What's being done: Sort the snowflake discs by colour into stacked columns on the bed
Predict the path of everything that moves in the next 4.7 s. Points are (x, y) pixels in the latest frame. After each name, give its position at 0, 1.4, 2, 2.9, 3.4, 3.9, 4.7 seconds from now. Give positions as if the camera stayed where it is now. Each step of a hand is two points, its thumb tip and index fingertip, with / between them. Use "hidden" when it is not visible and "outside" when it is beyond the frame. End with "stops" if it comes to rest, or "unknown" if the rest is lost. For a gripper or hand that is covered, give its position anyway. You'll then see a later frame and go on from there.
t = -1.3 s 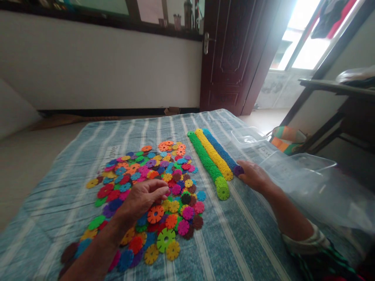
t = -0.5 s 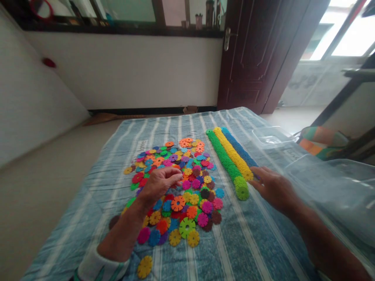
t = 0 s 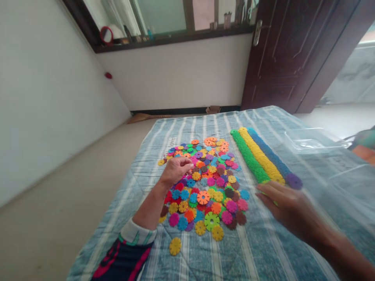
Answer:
left hand: (194, 166)/(194, 168) (183, 170)/(184, 171) (203, 175)/(204, 167) (185, 164)/(189, 163) (187, 163)/(190, 165) (193, 154)/(195, 152) (187, 150)/(184, 149)
right hand: (259, 195)/(257, 196) (226, 230)/(221, 232) (229, 230)/(221, 230) (229, 228)/(223, 231) (231, 230)/(224, 233) (232, 227)/(226, 232) (232, 227)/(230, 238)

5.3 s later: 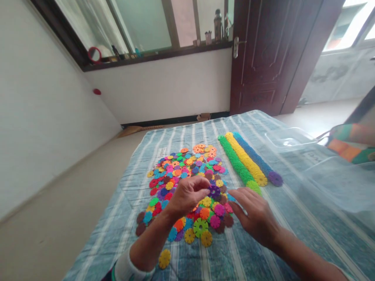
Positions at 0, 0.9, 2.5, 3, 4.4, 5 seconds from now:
large purple snowflake disc: (214, 191) (275, 176) hidden (277, 183) stops
pile of multicoloured snowflake discs: (185, 191) (185, 191) (197, 197) (194, 198) (194, 195) (193, 195)
left hand: (209, 191)/(210, 192) (214, 192)/(214, 196) (179, 188)/(175, 177) (198, 193)/(200, 186) (172, 185)/(177, 184) (187, 188)/(189, 185)
right hand: (232, 202)/(227, 199) (287, 177)/(278, 179) (268, 187)/(264, 180) (246, 223)/(231, 222) (232, 234)/(221, 238) (229, 233)/(221, 239)

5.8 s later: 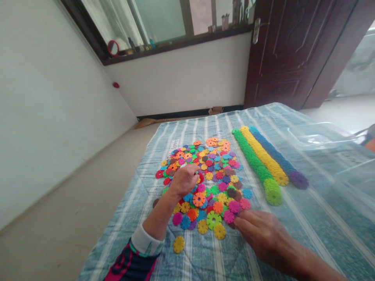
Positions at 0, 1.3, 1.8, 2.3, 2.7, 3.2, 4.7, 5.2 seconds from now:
large orange snowflake disc: (199, 199) (199, 199) (199, 199) (193, 198) (189, 198) (184, 187) (171, 180) (171, 179)
large lime green snowflake disc: (214, 221) (214, 221) (214, 221) (201, 197) (193, 223) stops
left hand: (196, 175)/(201, 172) (213, 185)/(221, 178) (201, 185)/(206, 181) (198, 191)/(201, 180) (192, 199)/(196, 192) (186, 186)/(188, 178) (173, 176)/(170, 173) (172, 175)/(170, 172)
right hand: (242, 225)/(234, 229) (243, 224)/(240, 234) (245, 225)/(240, 234) (244, 225)/(243, 235) (243, 228)/(237, 230) (223, 244)/(223, 254) (187, 213)/(193, 203) (184, 208)/(190, 196)

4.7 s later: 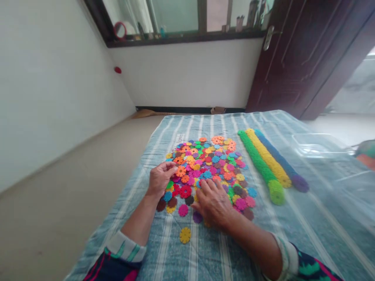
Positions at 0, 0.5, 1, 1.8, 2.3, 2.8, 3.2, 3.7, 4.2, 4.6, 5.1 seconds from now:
large orange snowflake disc: (180, 171) (180, 170) (180, 170) (181, 172) (182, 173) (181, 172) (180, 170) (180, 170) (180, 170) (177, 169) (173, 166)
pile of multicoloured snowflake discs: (206, 178) (204, 177) (204, 175) (205, 179) (207, 181) (205, 180) (203, 179) (203, 180) (202, 180) (204, 184) (202, 185)
left hand: (179, 168)/(176, 165) (178, 167)/(176, 164) (179, 167)/(176, 163) (179, 168)/(177, 165) (179, 170)/(178, 166) (179, 168)/(177, 165) (178, 167)/(175, 164) (178, 167)/(176, 164) (179, 167)/(177, 164) (176, 167)/(173, 165) (170, 165)/(166, 163)
right hand: (192, 205)/(198, 196) (190, 200)/(195, 189) (187, 203)/(194, 192) (189, 207)/(194, 198) (202, 200)/(202, 204) (209, 187)/(211, 176) (203, 190)/(207, 191) (215, 183)/(213, 185) (211, 183)/(209, 185) (187, 175)/(188, 171) (179, 166)/(179, 161)

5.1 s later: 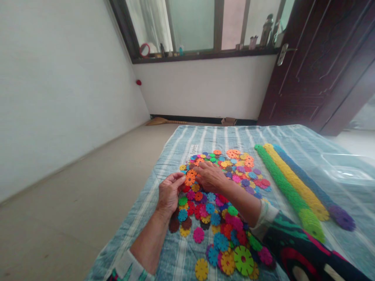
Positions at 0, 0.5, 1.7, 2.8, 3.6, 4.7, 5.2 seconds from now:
large orange snowflake disc: (190, 179) (189, 180) (186, 177) (190, 179) (194, 183) (223, 202) (229, 199)
left hand: (187, 178)/(183, 175) (186, 178)/(182, 176) (184, 177)/(179, 174) (187, 178)/(184, 174) (193, 180)/(188, 177) (223, 198)/(219, 194) (218, 199)/(218, 199)
right hand: (195, 179)/(194, 173) (209, 175)/(213, 175) (204, 196)/(202, 189) (210, 255)/(209, 241) (213, 241)/(216, 247) (230, 203)/(225, 195) (239, 199)/(235, 203)

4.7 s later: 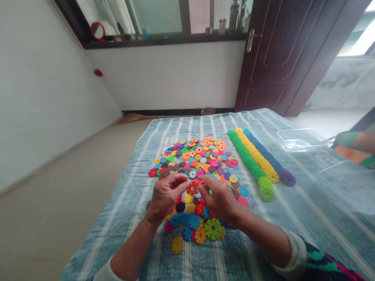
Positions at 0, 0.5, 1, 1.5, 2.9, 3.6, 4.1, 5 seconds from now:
large orange snowflake disc: (193, 188) (199, 184) (203, 182) (200, 187) hidden hidden hidden hidden
large red snowflake disc: (178, 200) (178, 200) (175, 199) (175, 197) (196, 190) (195, 189) (192, 187) (201, 183)
large red snowflake disc: hidden hidden hidden hidden hidden (214, 191) (215, 202) (205, 184)
left hand: (191, 184)/(188, 182) (189, 186)/(189, 186) (174, 203)/(177, 203) (173, 202)/(174, 198) (194, 190)/(192, 191) (194, 196)/(196, 193) (192, 189)/(193, 185) (200, 184)/(195, 182)
right hand: (199, 188)/(196, 182) (208, 183)/(205, 187) (207, 180)/(205, 176) (208, 180)/(205, 178) (206, 185)/(203, 182) (221, 186)/(219, 192) (223, 195)/(223, 201) (209, 185)/(206, 186)

